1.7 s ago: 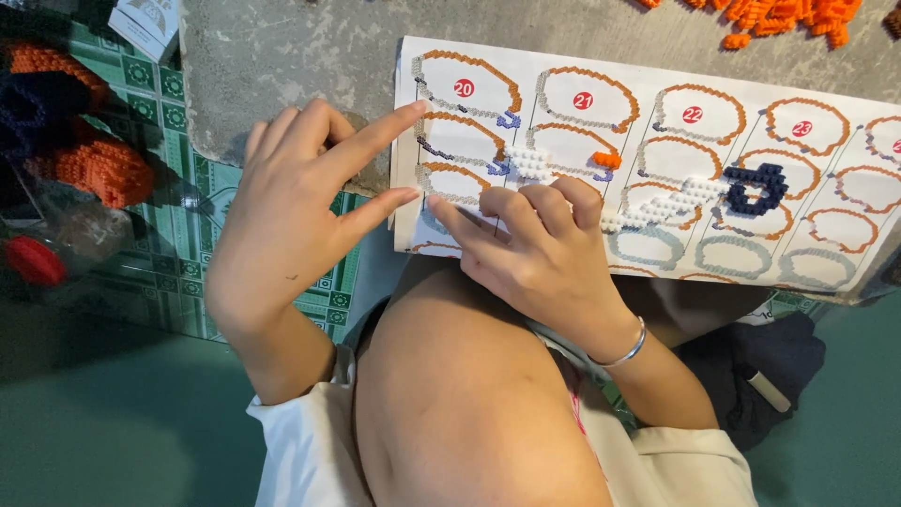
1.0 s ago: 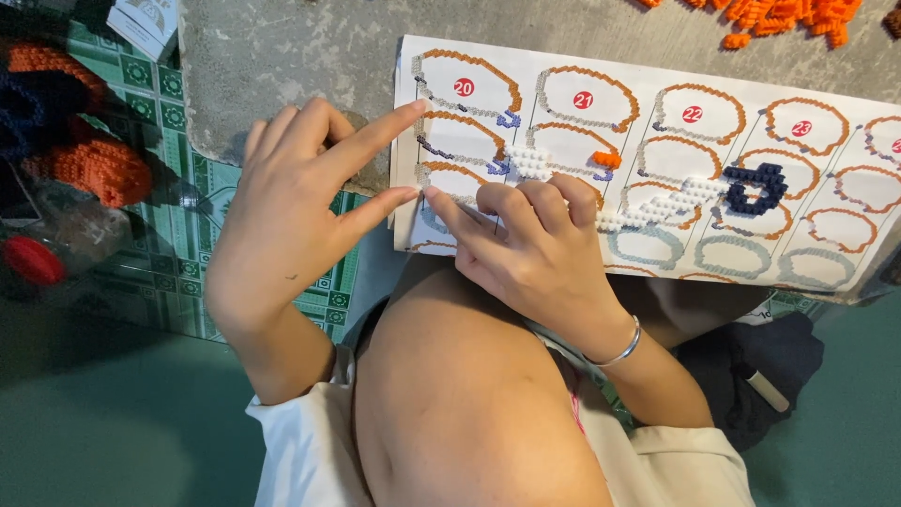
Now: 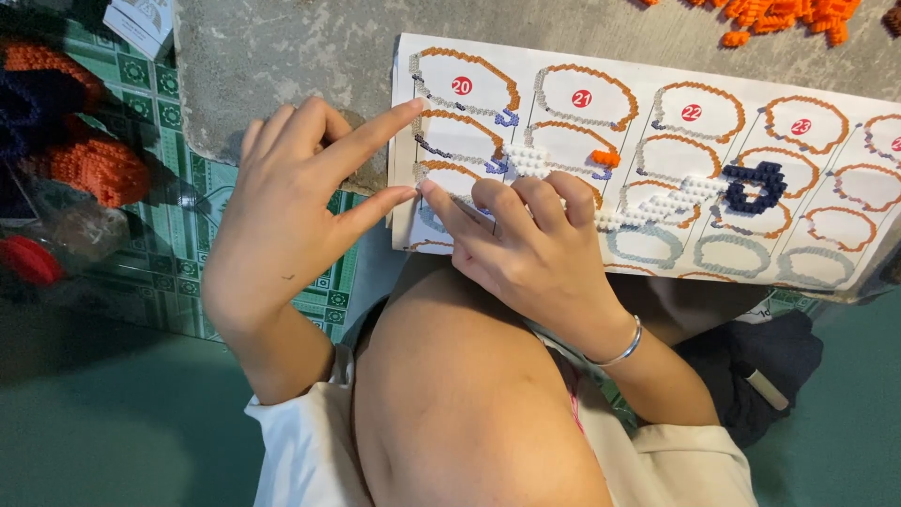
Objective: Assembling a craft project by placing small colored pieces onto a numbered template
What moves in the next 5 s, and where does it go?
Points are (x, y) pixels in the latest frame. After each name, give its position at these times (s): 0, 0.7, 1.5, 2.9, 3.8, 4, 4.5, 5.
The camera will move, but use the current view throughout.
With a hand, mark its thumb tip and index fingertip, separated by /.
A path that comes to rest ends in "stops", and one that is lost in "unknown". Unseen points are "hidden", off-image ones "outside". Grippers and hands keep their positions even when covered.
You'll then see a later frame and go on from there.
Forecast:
left hand: (411, 189)/(416, 104) (411, 188)/(416, 106) (408, 186)/(416, 104) (380, 146)/(382, 127) (259, 222)/(266, 214) (307, 184)/(313, 175) (338, 87)/(354, 76) (352, 78)/(369, 71)
right hand: (474, 217)/(427, 188) (474, 216)/(423, 185) (474, 214)/(426, 184) (808, 138)/(853, 75) unknown

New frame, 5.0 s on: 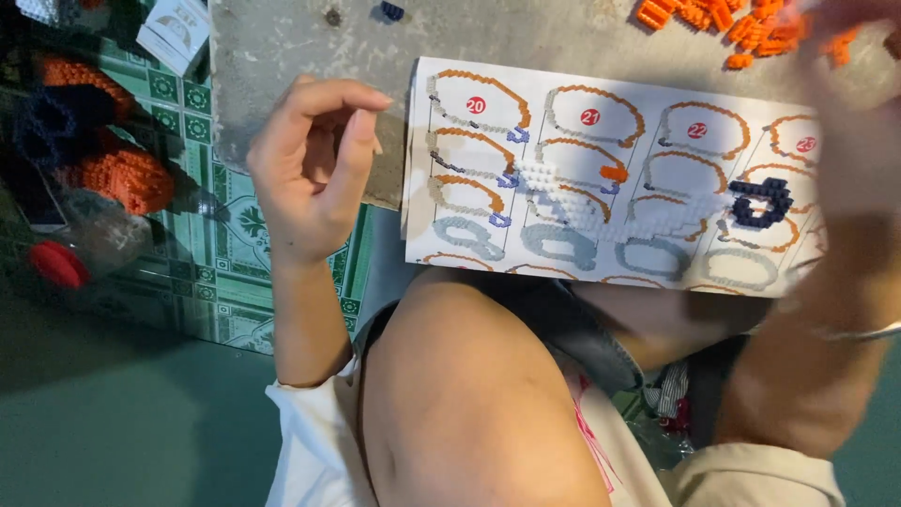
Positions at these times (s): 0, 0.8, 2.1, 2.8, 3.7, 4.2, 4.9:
white and navy brick assembly: (617, 232) (617, 232) (617, 232) (590, 221) (575, 217) (559, 211) (543, 210)
small white brick: hidden hidden (576, 127) (524, 149) hidden hidden hidden
left hand: (361, 113)/(376, 105) (353, 120)/(367, 113) (422, 129)/(433, 116) (506, 180)/(502, 151) (530, 186)/(496, 163) (529, 185)/(498, 158) (525, 180)/(494, 158)

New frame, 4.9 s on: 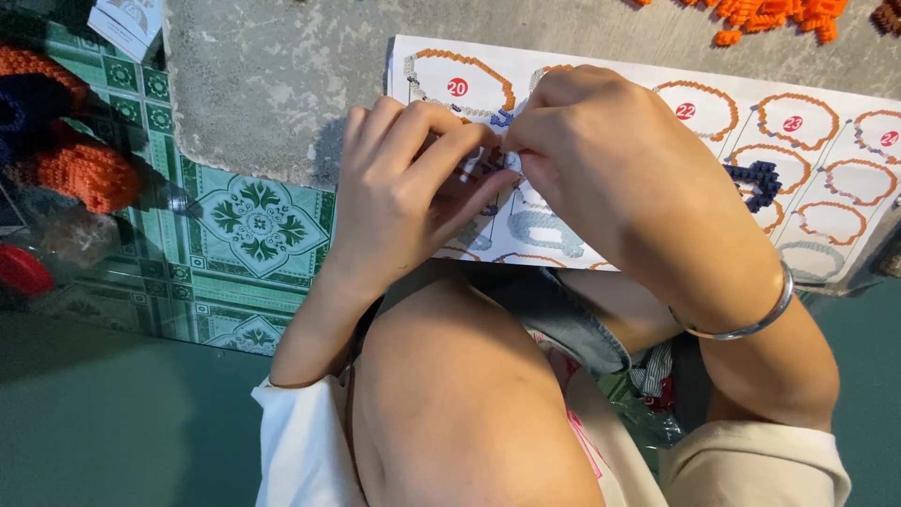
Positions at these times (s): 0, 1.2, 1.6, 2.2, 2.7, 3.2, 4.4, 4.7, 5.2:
white and navy brick assembly: (535, 194) (592, 214) (584, 229) (568, 227) (568, 228) (569, 229) (567, 229) (531, 211) (484, 255)
small white brick: hidden hidden (511, 110) (472, 120) (466, 115) hidden hidden hidden (503, 97)
left hand: (515, 163)/(482, 140) (488, 151)/(512, 134) (481, 156)/(457, 114) (493, 160)/(457, 126) (489, 163)/(455, 129) (487, 161)/(462, 130) (481, 162)/(461, 131) (543, 182)/(458, 130) (481, 182)/(469, 120)
right hand: (534, 157)/(539, 166) (583, 127)/(582, 116) (537, 145)/(528, 131) (503, 144)/(483, 127) (507, 138)/(485, 81) (499, 133)/(476, 74) (523, 120)/(527, 124) (509, 111)/(495, 104) (514, 112)/(515, 112)

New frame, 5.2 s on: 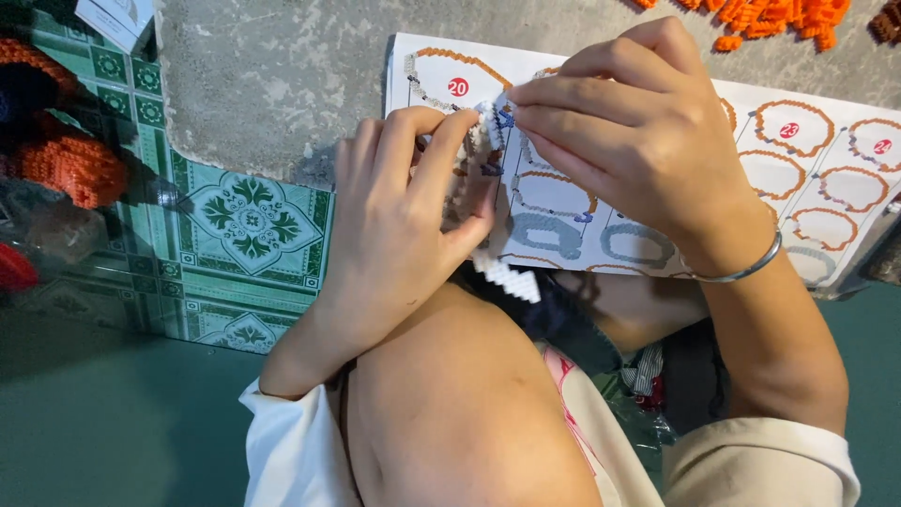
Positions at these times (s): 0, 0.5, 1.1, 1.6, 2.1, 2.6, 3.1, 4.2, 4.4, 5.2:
small white brick: (504, 99) (491, 101) (489, 104) (490, 103) (488, 106) (488, 108) (489, 109) hidden hidden hidden
left hand: (481, 183)/(470, 120) (475, 176)/(480, 114) (474, 178)/(477, 115) (473, 181)/(478, 115) (456, 206)/(471, 121) (462, 204)/(472, 119) (458, 207)/(471, 122) (474, 171)/(480, 112) stops
right hand: (515, 113)/(516, 113) (502, 114)/(504, 112) (498, 116)/(502, 111) (498, 113)/(507, 122) (491, 111)/(505, 120) (494, 124)/(506, 119) (499, 118)/(508, 124) (561, 112)/(538, 105) (538, 134)/(526, 118) (546, 128)/(532, 118)

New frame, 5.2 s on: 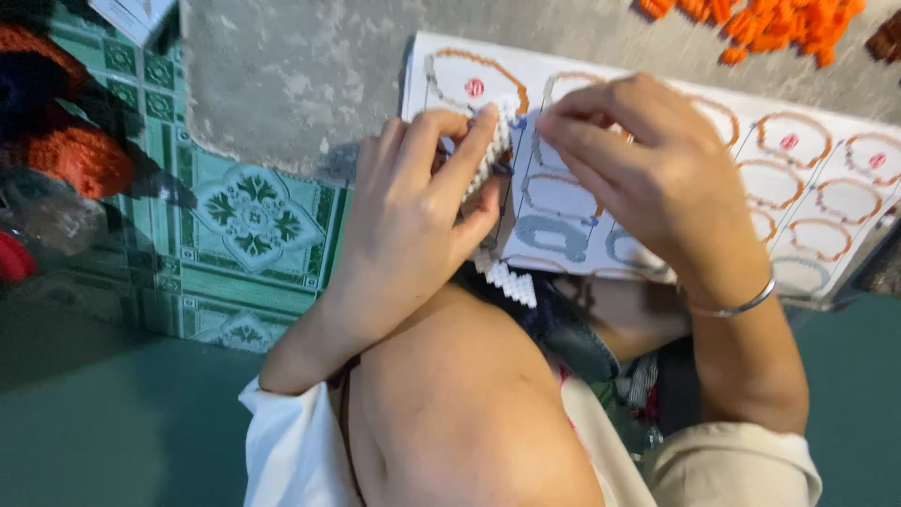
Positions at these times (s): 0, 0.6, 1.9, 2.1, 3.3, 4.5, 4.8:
white and navy brick assembly: (486, 262) (485, 265) (484, 268) (484, 270) (597, 238) (592, 230) (592, 230)
small orange brick: hidden hidden hidden (602, 167) (602, 167) (565, 159) (535, 132)
left hand: (481, 180)/(493, 118) (479, 183)/(492, 120) (478, 185)/(491, 119) (486, 179)/(495, 120) (388, 95)/(411, 75) (366, 100)/(384, 83) (413, 122)/(420, 101)
right hand: (554, 137)/(542, 127) (518, 155)/(521, 149) (513, 148)/(509, 142) (532, 147)/(511, 138) (675, 225)/(677, 204) (578, 164)/(575, 158) (548, 136)/(546, 142)

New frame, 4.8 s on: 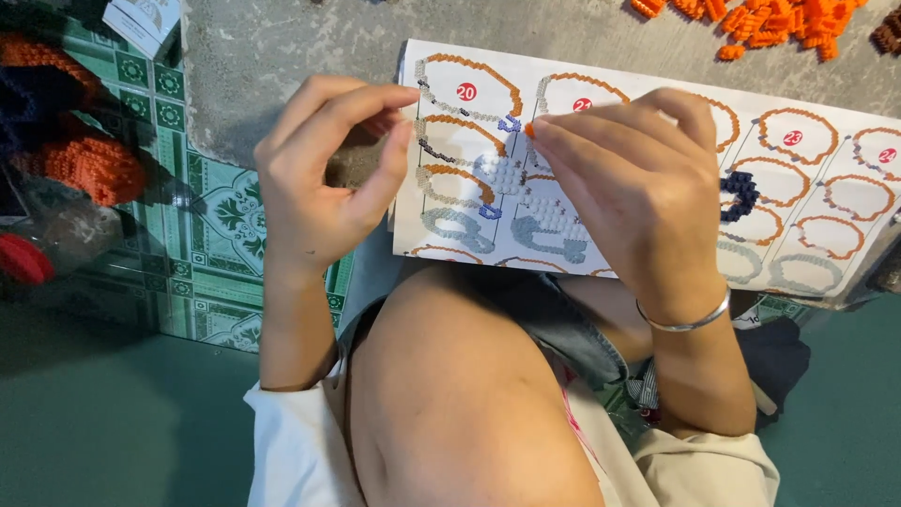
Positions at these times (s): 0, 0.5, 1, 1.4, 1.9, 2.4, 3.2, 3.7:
white and navy brick assembly: (580, 230) (580, 230) (580, 230) (580, 230) (580, 230) (580, 230) (562, 219) (561, 225)
small orange brick: (531, 128) (519, 116) (517, 125) (513, 115) (520, 117) (505, 137) (501, 148) (504, 164)
left hand: (403, 120)/(411, 99) (400, 120)/(403, 137) (390, 115)/(413, 134) (387, 112)/(411, 120) (391, 111)/(409, 126) (365, 104)/(384, 155) (510, 193)/(486, 135) (517, 194)/(497, 148)
right hand: (544, 132)/(542, 138) (552, 137)/(524, 109) (546, 135)/(531, 128) (525, 123)/(521, 116) (528, 123)/(528, 120) (519, 139)/(515, 139) (518, 159)/(515, 159) (516, 178)/(521, 177)

